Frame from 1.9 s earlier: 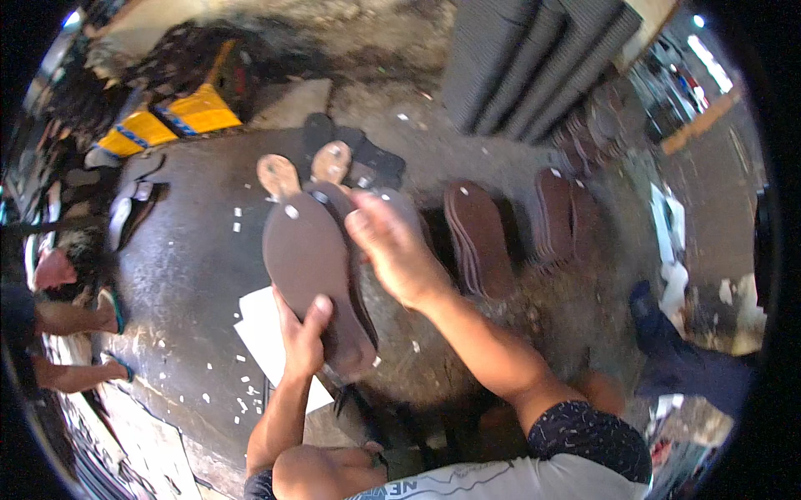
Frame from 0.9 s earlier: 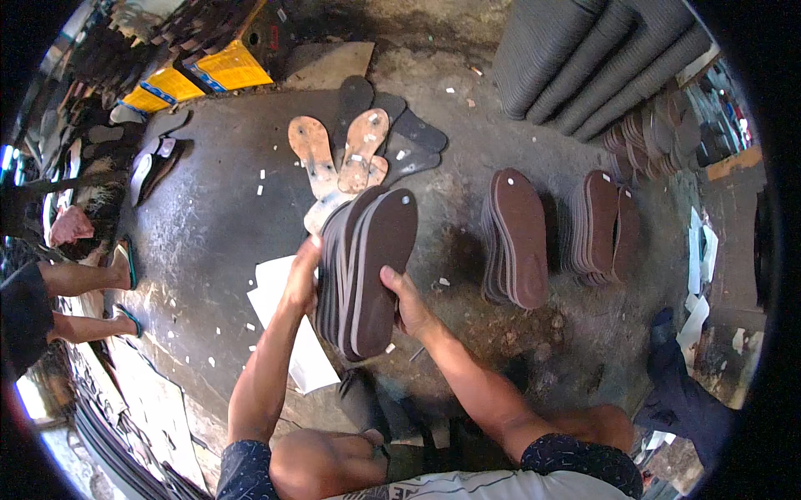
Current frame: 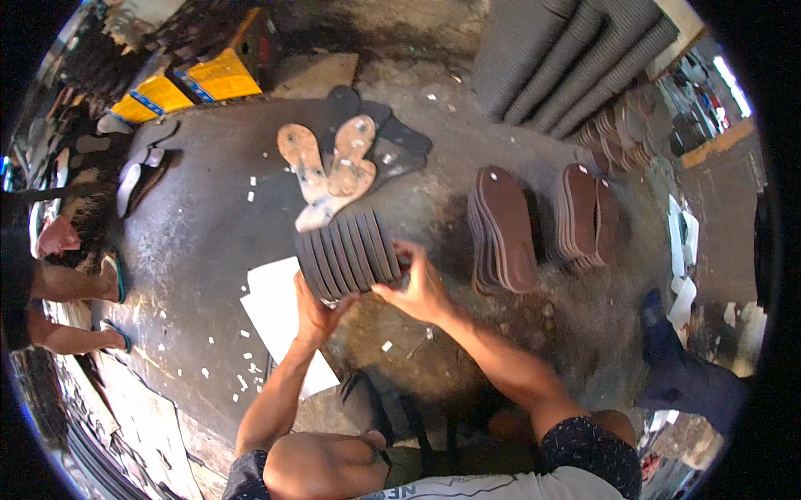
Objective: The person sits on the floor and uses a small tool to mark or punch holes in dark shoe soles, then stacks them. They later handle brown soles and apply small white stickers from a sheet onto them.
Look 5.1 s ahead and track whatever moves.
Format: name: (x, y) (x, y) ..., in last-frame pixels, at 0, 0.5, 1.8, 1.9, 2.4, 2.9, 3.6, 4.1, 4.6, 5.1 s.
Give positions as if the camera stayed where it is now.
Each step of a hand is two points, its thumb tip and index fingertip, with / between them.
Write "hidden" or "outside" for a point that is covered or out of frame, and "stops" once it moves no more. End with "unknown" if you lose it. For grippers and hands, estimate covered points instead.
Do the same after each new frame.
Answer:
black sole template: (394, 160) (394, 160) (445, 186) (388, 174) (363, 284) (372, 284) (375, 285) (373, 282) stops
thin marking tool: (421, 341) (421, 341) (421, 341) (421, 341) (417, 347) (457, 278) (453, 254) (440, 247) (421, 250) (368, 289)
stack of brown soles: (348, 254) (362, 297) (363, 290) stops
brown sole: hidden (361, 296) (322, 226) stops
left hand: (357, 298)/(323, 260) (349, 253)/(355, 257) (298, 204)/(278, 184) (331, 208)/(318, 175) (340, 318)/(332, 268) (340, 325)/(325, 271) (349, 328)/(323, 267) (347, 325)/(321, 267) (350, 327)/(307, 262) (346, 324)/(312, 260)
right hand: (378, 287)/(397, 243) (369, 316)/(378, 279) (448, 185)/(451, 178) (409, 197)/(404, 185) (422, 345)/(418, 339) (457, 278)/(449, 262) (453, 251)/(448, 237) (434, 250)/(429, 237) (405, 261)/(408, 257) (356, 296)/(360, 291)

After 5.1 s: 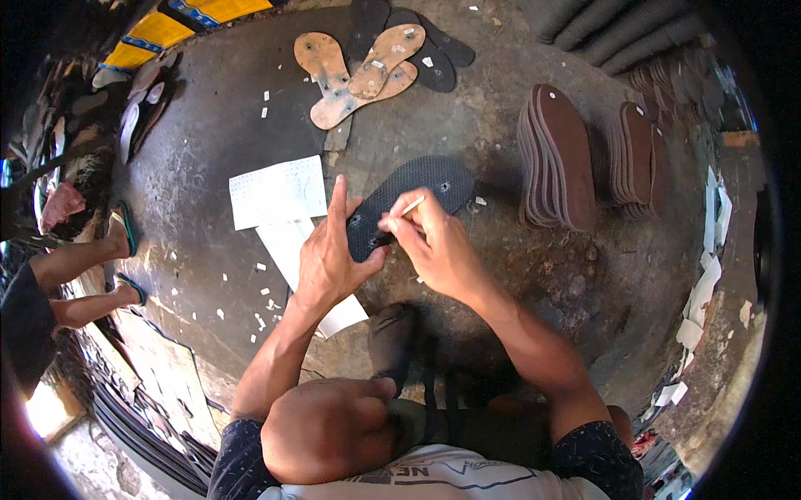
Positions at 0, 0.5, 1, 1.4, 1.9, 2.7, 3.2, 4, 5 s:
black sole template: (407, 197) (358, 136) (415, 202) (407, 201) (418, 194) (354, 128) (410, 201) (419, 189) (409, 199)
thin marking tool: (405, 210) (520, 156) (498, 162) (466, 177) (382, 201) (510, 148) (489, 161) (374, 207) (489, 164)
left hand: (377, 252)/(336, 176) (335, 202)/(304, 135) (379, 254)/(362, 191) (382, 253)/(348, 182) (379, 248)/(340, 177) (338, 185)/(309, 131) (380, 250)/(359, 191) (381, 247)/(344, 179) (379, 243)/(357, 186)
right hand: (391, 219)/(396, 212) (520, 154)/(524, 146) (490, 164)/(495, 159) (460, 177)/(463, 175) (375, 206)/(380, 198) (514, 148)/(514, 143) (485, 160)/(487, 156) (374, 208)/(381, 200) (485, 162)/(487, 158)

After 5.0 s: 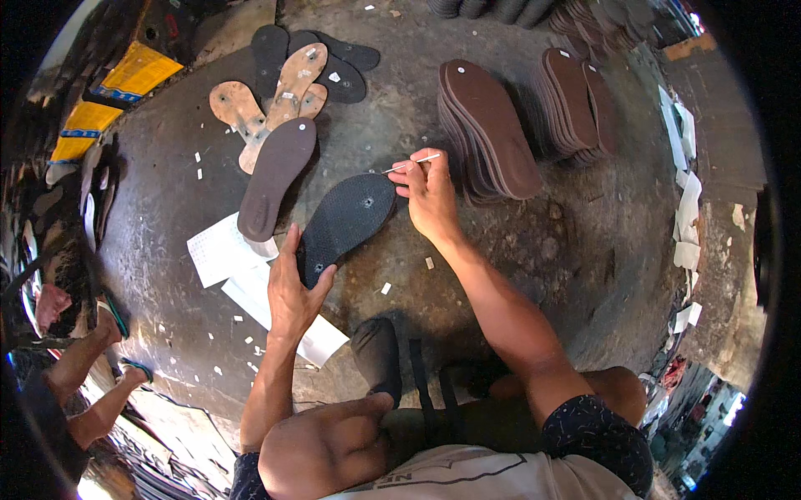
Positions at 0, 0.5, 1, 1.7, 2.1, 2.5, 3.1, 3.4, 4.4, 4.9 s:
black sole template: (345, 221) (343, 222) (344, 222) (348, 213) (334, 212) (331, 214) (348, 220) (341, 224) (266, 163) (348, 218)
thin marking tool: (412, 162) (386, 185) (390, 183) (307, 236) (347, 229) (421, 159) (389, 183) (380, 183) (392, 161) (410, 165)
brown sole: hidden hidden hidden hidden (343, 225) (269, 177) (269, 177) (269, 177) hidden hidden
brown sole: hidden hidden hidden hidden hidden (357, 230) hidden hidden (271, 170) (258, 176)
left hand: (331, 271)/(293, 224) (334, 272)/(285, 222) (337, 270)/(285, 219) (333, 269)/(280, 218) (315, 255)/(277, 205) (318, 262)/(276, 217) (336, 271)/(302, 225) (337, 273)/(292, 224) (260, 215)/(224, 185) (332, 265)/(300, 224)
right hand: (409, 161)/(412, 156) (388, 186)/(390, 183) (390, 184)/(394, 178) (311, 239)/(316, 231) (345, 223)/(349, 213) (419, 157)/(422, 152) (388, 182)/(390, 177) (366, 192)/(368, 188) (391, 161)/(394, 155) (406, 162)/(409, 159)

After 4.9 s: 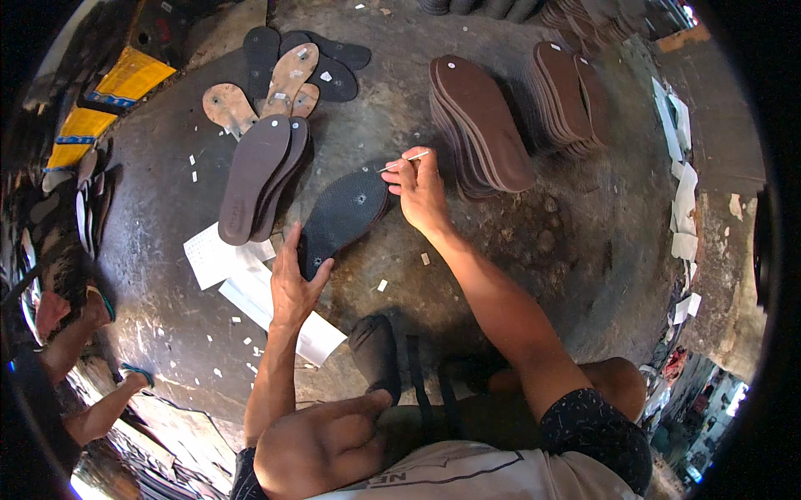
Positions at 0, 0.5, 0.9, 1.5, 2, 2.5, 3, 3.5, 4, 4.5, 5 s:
black sole template: (342, 216) (335, 221) (344, 205) (257, 166) (343, 217) (336, 220) (349, 208) (253, 163) (346, 216) (343, 217) (351, 210)
thin marking tool: (403, 161) (367, 188) (301, 235) (382, 174) (402, 164) (370, 187) (321, 229) (379, 175) (404, 166) (373, 190) (314, 233)
brown sole: hidden hidden hidden (262, 173) (247, 181) (247, 181) (247, 181) hidden hidden hidden hidden
brown sole: hidden hidden hidden (325, 232) hidden hidden hidden (258, 170) (246, 180) stops
left hand: (328, 264)/(295, 223) (333, 266)/(289, 220) (329, 262)/(281, 216) (257, 217)/(218, 187) (332, 263)/(297, 222) (334, 263)/(293, 220) (332, 264)/(288, 220) (252, 212)/(211, 182) (334, 261)/(300, 221) (338, 260)/(298, 219) (335, 261)/(290, 220)
right hand: (399, 159)/(402, 155) (368, 185)/(370, 182) (304, 237)/(307, 229) (380, 178)/(382, 171) (399, 163)/(402, 158) (369, 186)/(370, 182) (318, 233)/(321, 230) (381, 175)/(382, 169) (400, 163)/(404, 159) (376, 188)/(379, 183) (318, 234)/(321, 227)

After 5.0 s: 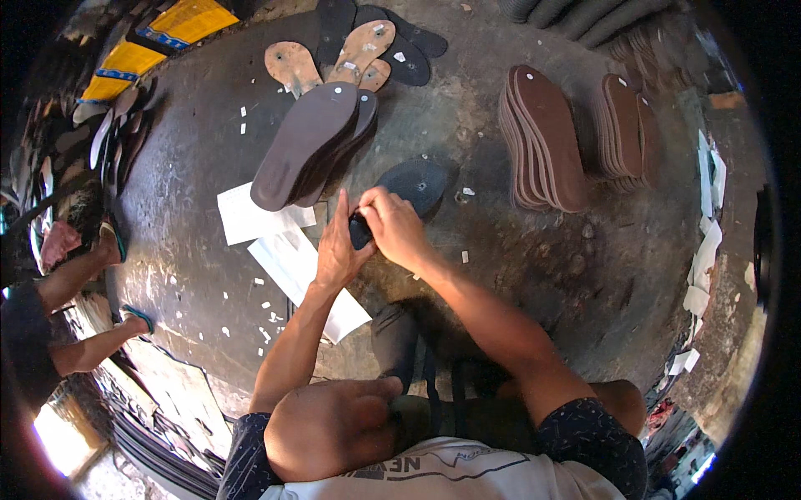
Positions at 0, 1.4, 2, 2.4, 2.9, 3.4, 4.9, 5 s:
black sole template: (403, 194) (400, 195) (402, 193) (404, 192) (378, 185) (397, 201) (326, 115) (357, 100)
thin marking tool: (363, 209) (439, 175) (361, 210) (381, 225) (476, 161) (452, 169) (566, 171) (564, 174)
brown sole: hidden hidden hidden hidden (398, 213) hidden (296, 124) (294, 132)
left hand: (376, 240)/(340, 190) (380, 242)/(358, 196) (377, 243)/(340, 193) (374, 240)/(351, 193) (350, 220)/(324, 177) (379, 240)/(352, 200) (303, 146)/(297, 129) (316, 142)/(315, 129)
right hand: (368, 210)/(371, 203) (445, 173)/(446, 169) (365, 213)/(368, 207) (389, 220)/(392, 213) (474, 159)/(476, 155) (447, 168)/(448, 165) (557, 159)/(552, 151) (560, 157)/(552, 148)

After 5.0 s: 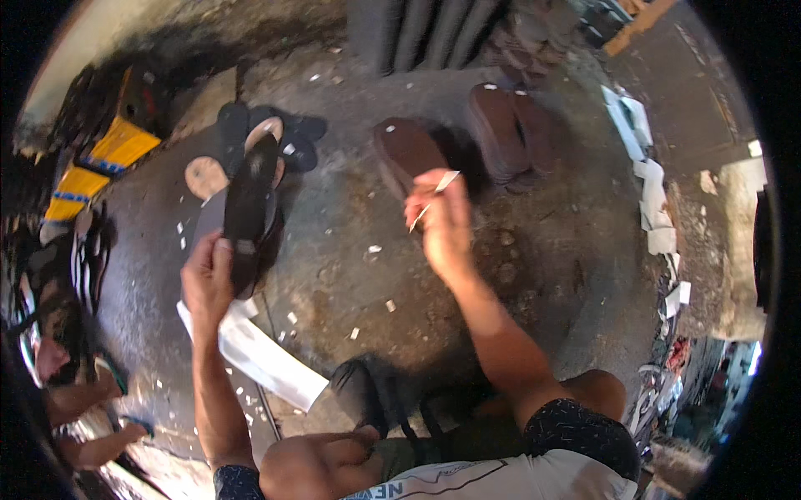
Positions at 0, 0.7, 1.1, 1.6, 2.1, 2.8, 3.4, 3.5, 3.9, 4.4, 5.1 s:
black sole template: (252, 200) (383, 182) (316, 244) (290, 255) (314, 230) (355, 258) (358, 258) (355, 258) (357, 252) (296, 223) (355, 259)
thin marking tool: (432, 200) hidden hidden hidden hidden (455, 179) (388, 205) (380, 210) (332, 268) (422, 179) (384, 209)
stack of brown soles: (411, 160) (397, 187) (361, 261) (333, 237) (331, 242) (358, 266) (358, 266) (358, 266) (358, 266) (358, 266) hidden
left hand: (228, 242)/(228, 231) (376, 204)/(371, 173) (344, 270)/(313, 251) (339, 276)/(290, 240) (332, 250)/(302, 219) (350, 320)/(320, 264) (351, 318)/(309, 262) (350, 318)/(304, 261) (354, 316)/(297, 258) (291, 281)/(255, 232) (349, 313)/(312, 265)
right hand: (420, 187)/(415, 182) (412, 174)/(409, 184) (368, 255)/(392, 232) (365, 266)/(387, 221) (358, 261)/(361, 242) (457, 178)/(445, 175) (380, 215)/(388, 203) (377, 216)/(383, 208) (333, 274)/(335, 263) (429, 173)/(430, 165) (380, 208)/(383, 202)

